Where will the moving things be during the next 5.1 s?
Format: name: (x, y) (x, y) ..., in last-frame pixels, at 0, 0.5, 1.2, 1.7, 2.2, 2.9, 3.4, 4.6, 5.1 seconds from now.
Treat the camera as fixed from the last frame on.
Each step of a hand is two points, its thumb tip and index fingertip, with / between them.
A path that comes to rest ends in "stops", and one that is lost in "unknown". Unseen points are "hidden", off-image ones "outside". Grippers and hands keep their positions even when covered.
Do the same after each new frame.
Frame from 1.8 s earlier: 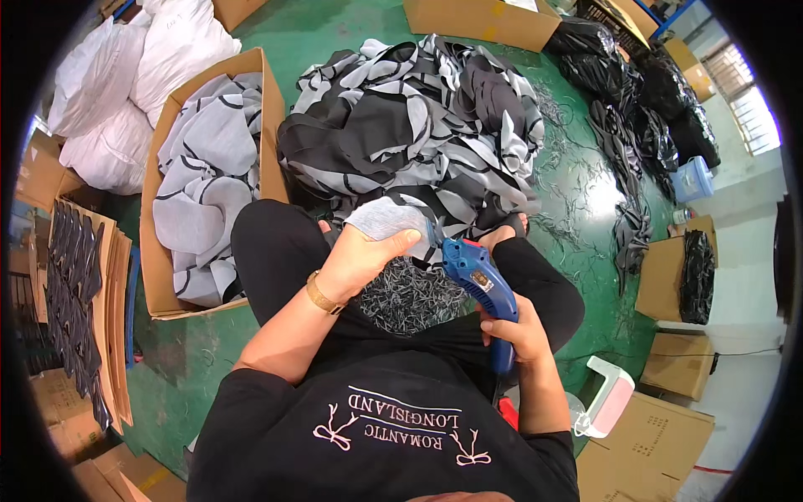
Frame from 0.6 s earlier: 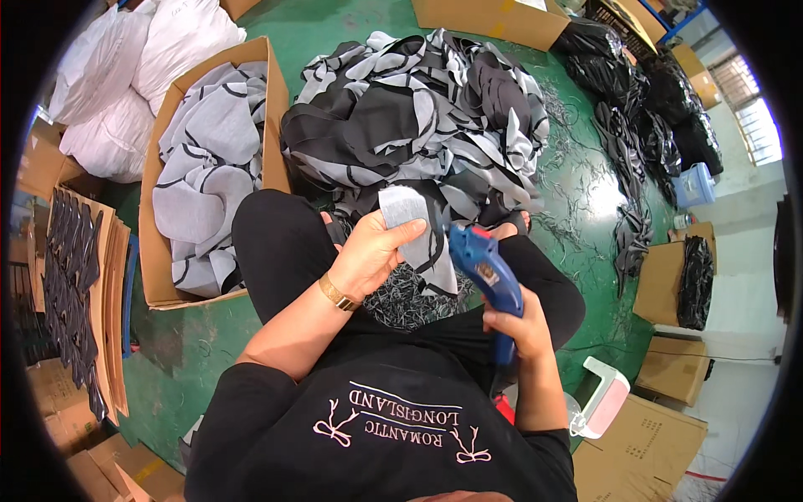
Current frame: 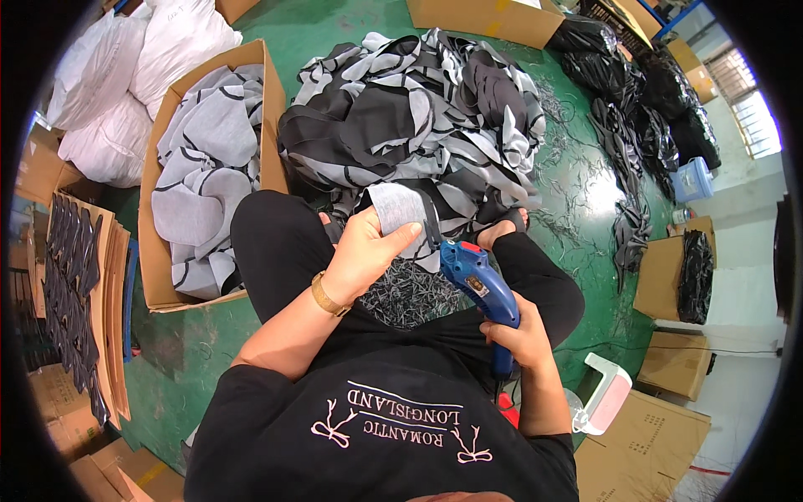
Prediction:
blue electric scissors: (483, 285) (494, 262) (486, 235) (485, 300) (481, 291) (449, 226) (478, 279) (478, 283) (522, 232)
grey fabric piece with black trim: (404, 218) (410, 231) (425, 262) (421, 223) (431, 224) (426, 275) (416, 233) (403, 266) (376, 229)
left hand: (417, 226)/(421, 212) (427, 255)/(431, 239) (417, 237)/(425, 226) (416, 236)/(424, 215) (424, 249)/(432, 229) (430, 236)/(442, 226) (407, 224)/(408, 213) (409, 260)/(410, 252) (335, 202)/(335, 185)
right hand: (483, 331)/(483, 302) (487, 308)/(485, 287) (478, 285)/(475, 268) (496, 340)/(479, 326) (489, 334)/(472, 321) (445, 273)/(456, 249) (479, 320)/(478, 299) (483, 324)/(476, 304) (518, 272)/(509, 255)

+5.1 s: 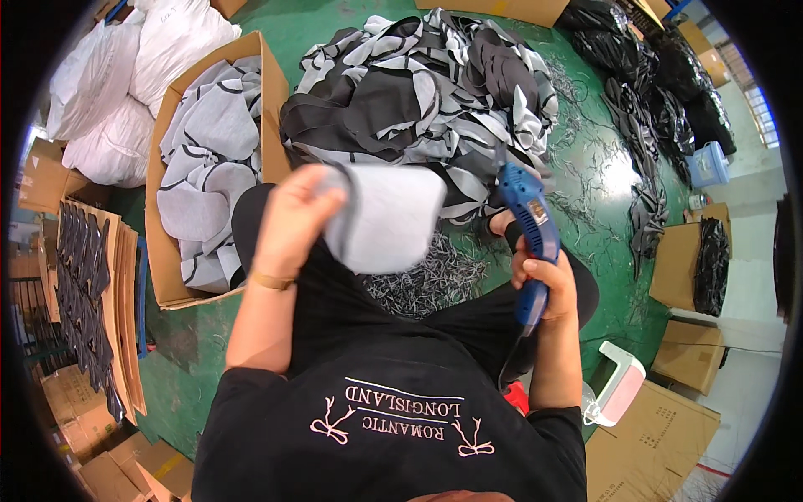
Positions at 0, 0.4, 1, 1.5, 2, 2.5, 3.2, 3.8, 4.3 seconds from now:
blue electric scissors: (533, 220) (580, 194) (586, 186) (577, 179) (480, 191) (504, 267) (496, 272) (503, 268) (494, 252)
grey fabric piece with black trim: (383, 216) (167, 172) hidden hidden (161, 201) stops
grey fabric piece with black trim: hidden hidden (446, 204) (466, 206) (432, 193) (397, 190) (393, 192) (404, 200) (416, 214)
left hand: (332, 193)/(332, 176) (164, 184)/(156, 171) (428, 232)/(429, 220) (452, 221)/(445, 219) (450, 205)/(459, 195) (419, 197)/(423, 185) (425, 210)/(427, 196) (430, 234)/(430, 202) (423, 251)/(435, 227)
right hand: (528, 264)/(519, 245) (572, 228)/(562, 211) (585, 212)/(568, 204) (575, 205)/(561, 198) (469, 233)/(481, 208) (496, 313)/(498, 287) (489, 319)/(490, 297) (502, 316)/(500, 292) (496, 303)/(491, 279)

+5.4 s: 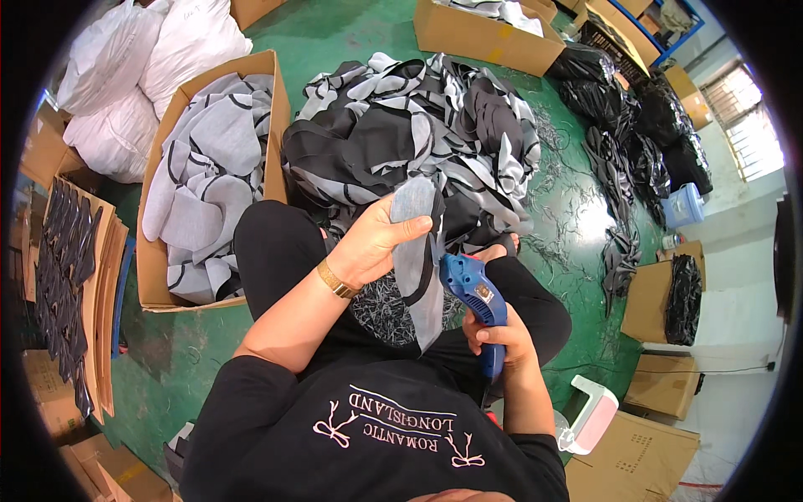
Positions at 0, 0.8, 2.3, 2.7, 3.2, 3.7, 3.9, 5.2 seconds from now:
blue electric scissors: (481, 295) (493, 282) (493, 284) (478, 300) (482, 298) (482, 299) (481, 299) (490, 285)
grey fabric piece with black trim: (418, 251) (416, 246) (415, 250) (415, 248) (414, 248) (408, 253) (408, 260) (399, 224)
left hand: (426, 217)/(433, 195) (424, 220)/(429, 209) (417, 222)/(425, 211) (416, 226)/(417, 211) (424, 244)/(423, 230) (416, 268)/(414, 259) (407, 279)/(407, 269) (420, 223)/(421, 213)
right hand: (484, 336)/(470, 321) (496, 328)/(483, 311) (485, 327)/(484, 307) (473, 341)/(474, 319) (477, 339)/(480, 317) (487, 342)/(480, 318) (489, 343)/(481, 317) (483, 324)/(482, 305)

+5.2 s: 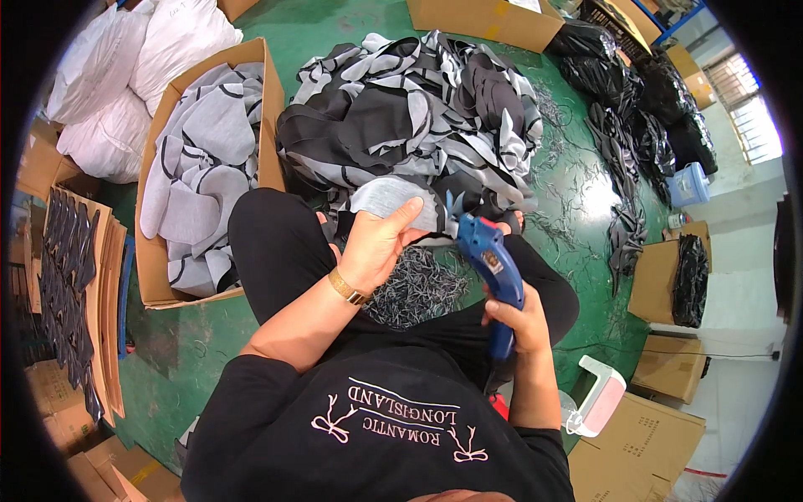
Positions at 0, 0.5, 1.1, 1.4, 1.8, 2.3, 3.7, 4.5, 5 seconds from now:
blue electric scissors: (494, 265) (486, 275) (493, 273) (495, 250) (456, 217) (484, 293) (490, 284) (480, 300) (485, 299)
grey fabric piece with black trim: (397, 205) (399, 208) (403, 219) (413, 226) (422, 242) (410, 235) (415, 248) (420, 233) (418, 259)
left hand: (419, 202)/(419, 192) (425, 214)/(426, 198) (418, 238)/(430, 218) (414, 255)/(430, 236) (440, 252)/(447, 230) (419, 224)/(428, 212) (418, 232)/(423, 221) (428, 245)/(439, 217) (426, 234)/(436, 226)
right hand: (488, 306)/(486, 287) (481, 317)/(479, 298) (493, 318)/(491, 297) (491, 301)/(483, 282) (448, 266)/(461, 240) (493, 331)/(476, 318) (493, 329)/(482, 313) (484, 340)/(471, 328) (488, 341)/(477, 326)

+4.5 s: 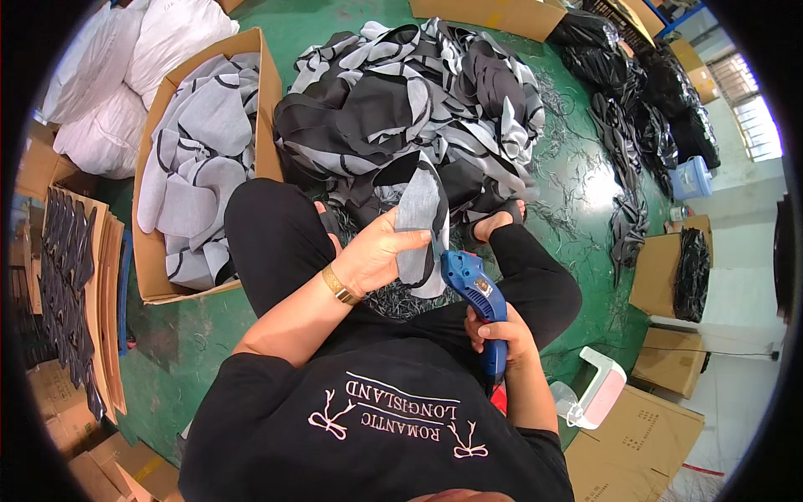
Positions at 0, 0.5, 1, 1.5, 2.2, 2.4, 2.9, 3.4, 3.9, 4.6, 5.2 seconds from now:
blue electric scissors: (481, 291) (486, 291) (486, 299) (480, 308) (482, 295) (498, 266) (480, 241) (477, 288) (471, 282) (474, 285) (503, 237)
grey fabric piece with black trim: (419, 223) (418, 249) (418, 247) (421, 243) (425, 242) (425, 242) (426, 242) (399, 216) (393, 222) (400, 250) (397, 246)
left hand: (427, 235)/(438, 206) (426, 224)/(436, 216) (427, 235)/(431, 219) (435, 244)/(438, 216) (438, 252)/(441, 220) (437, 249)/(442, 222) (416, 230)/(420, 214) (414, 229)/(415, 211) (412, 240)/(415, 220) (398, 271)/(415, 244) (394, 251)/(413, 219)
right hand: (485, 333)/(472, 320) (489, 333)/(478, 318) (491, 341)/(477, 327) (491, 350)/(473, 336) (488, 338)/(470, 324) (495, 311)/(484, 294) (472, 284)/(475, 264) (474, 329)/(477, 308) (472, 326)/(470, 302) (478, 327)/(469, 307) (499, 287)/(488, 266)

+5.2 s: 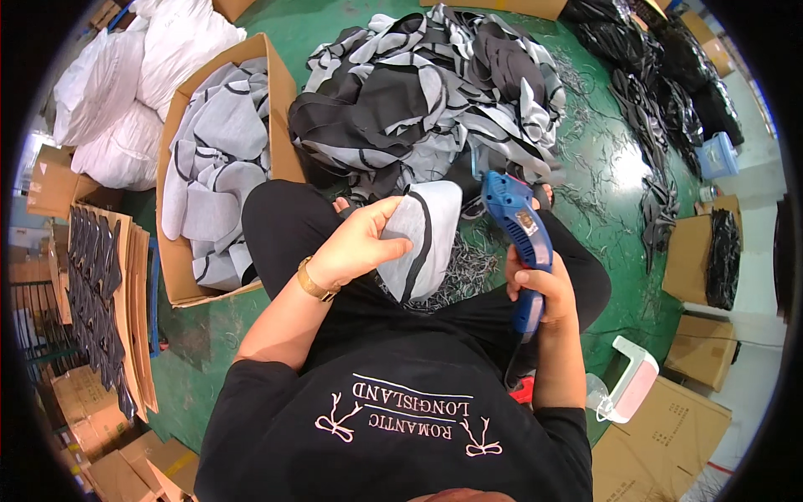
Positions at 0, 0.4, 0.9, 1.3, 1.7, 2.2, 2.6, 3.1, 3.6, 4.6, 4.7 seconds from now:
blue electric scissors: (523, 226) (558, 222) (586, 186) (598, 190) (599, 188) (558, 185) (517, 194) (474, 201) (501, 258) (508, 252) (515, 237)
grey fabric piece with black trim: (420, 238) (328, 149) (230, 145) stops
grey fabric piece with black trim: hidden hidden (487, 163) (470, 184) (473, 179) (445, 207) (435, 170) (446, 230) (406, 184) (414, 196) (426, 200)
left hand: (410, 246)/(429, 211) (264, 150)/(256, 131) (390, 139)/(389, 127) (469, 237)/(470, 230) (454, 214)/(450, 205) (432, 178)/(433, 184) (414, 170)/(416, 170) (454, 218)/(462, 210) (435, 190)/(439, 183) (438, 225)/(444, 205) (441, 232)/(448, 211)
right hand: (521, 279)/(510, 256) (552, 262)/(541, 242) (583, 220)/(569, 204) (601, 217)/(579, 211) (603, 216)/(582, 208) (553, 217)/(543, 208) (513, 232)/(506, 220) (466, 251)/(480, 219) (496, 303)/(500, 281) (504, 298)/(502, 277) (508, 284)/(506, 262)

